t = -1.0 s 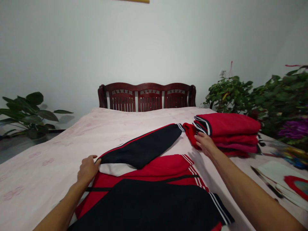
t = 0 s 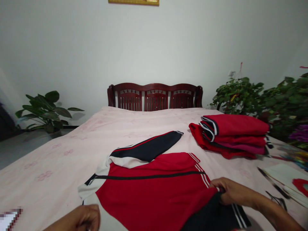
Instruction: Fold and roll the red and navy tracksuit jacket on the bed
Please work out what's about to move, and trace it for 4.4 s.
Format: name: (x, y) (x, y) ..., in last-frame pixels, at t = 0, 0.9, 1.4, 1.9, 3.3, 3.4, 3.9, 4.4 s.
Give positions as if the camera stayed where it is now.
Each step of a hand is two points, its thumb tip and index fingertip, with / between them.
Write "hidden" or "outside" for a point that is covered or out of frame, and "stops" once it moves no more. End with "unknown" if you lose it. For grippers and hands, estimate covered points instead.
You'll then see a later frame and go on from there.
red, navy and white tracksuit jacket: (152, 181) (152, 176) (153, 178) (158, 176) (164, 191) (164, 192) (162, 191) (164, 193)
left hand: (95, 213)/(97, 221) (116, 142)/(111, 140) (104, 168)/(98, 162) (102, 175)/(102, 168) (97, 218)/(104, 209) (97, 220)/(106, 210) (95, 219)/(106, 211) (98, 218)/(105, 211)
right hand: (227, 200)/(215, 199) (180, 140)/(178, 137) (195, 160)/(198, 161) (198, 154)/(196, 149) outside outside outside (241, 223)/(230, 219)

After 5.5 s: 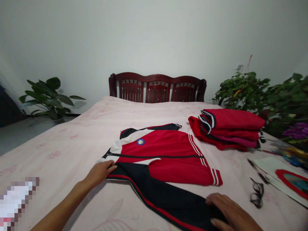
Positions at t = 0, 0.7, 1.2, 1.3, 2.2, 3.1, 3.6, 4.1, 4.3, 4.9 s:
red, navy and white tracksuit jacket: (159, 164) (159, 161) (159, 158) (160, 158) (155, 160) (152, 150) (156, 156) (158, 164) (156, 163) (150, 160)
left hand: (116, 165)/(112, 169) (117, 163)/(112, 167) (119, 163)/(116, 159) (115, 163)/(107, 154) (142, 171)/(144, 157) (120, 140)/(121, 138) (140, 133)/(141, 129) (135, 148)/(138, 148) (132, 138)/(132, 139) (125, 140)/(128, 135)

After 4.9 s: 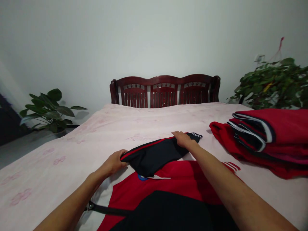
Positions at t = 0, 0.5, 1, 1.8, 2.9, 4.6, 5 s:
red, navy and white tracksuit jacket: (164, 196) (158, 192) (179, 224) outside (175, 217) (168, 219) (163, 229)
left hand: (125, 165)/(129, 156) (109, 171)/(118, 167) (106, 176)/(111, 178) (121, 181)/(120, 181) (144, 169)/(144, 158) (185, 191)/(175, 171) (241, 213)/(221, 187)
right hand: (180, 139)/(172, 133) (181, 135)/(178, 135) (242, 170)/(233, 167) (291, 190)/(288, 186) (196, 167)/(193, 155) (240, 176)/(257, 200) (274, 216)/(260, 217)

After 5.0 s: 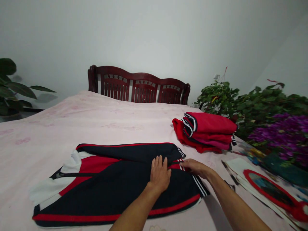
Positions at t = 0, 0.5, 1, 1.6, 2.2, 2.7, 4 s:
red, navy and white tracksuit jacket: (123, 182) (118, 179) (107, 182) (107, 183) (112, 181) (79, 178) (78, 181)
left hand: (171, 168)/(166, 157) (166, 165)/(166, 156) (111, 174)/(116, 161) (134, 149)/(133, 141) (124, 159)/(124, 148) unknown
right hand: (181, 164)/(178, 168) (179, 160)/(175, 157) (122, 166)/(118, 152) (133, 169)/(126, 159) (151, 164)/(148, 155) (95, 149)/(101, 136) (111, 155)/(103, 156)

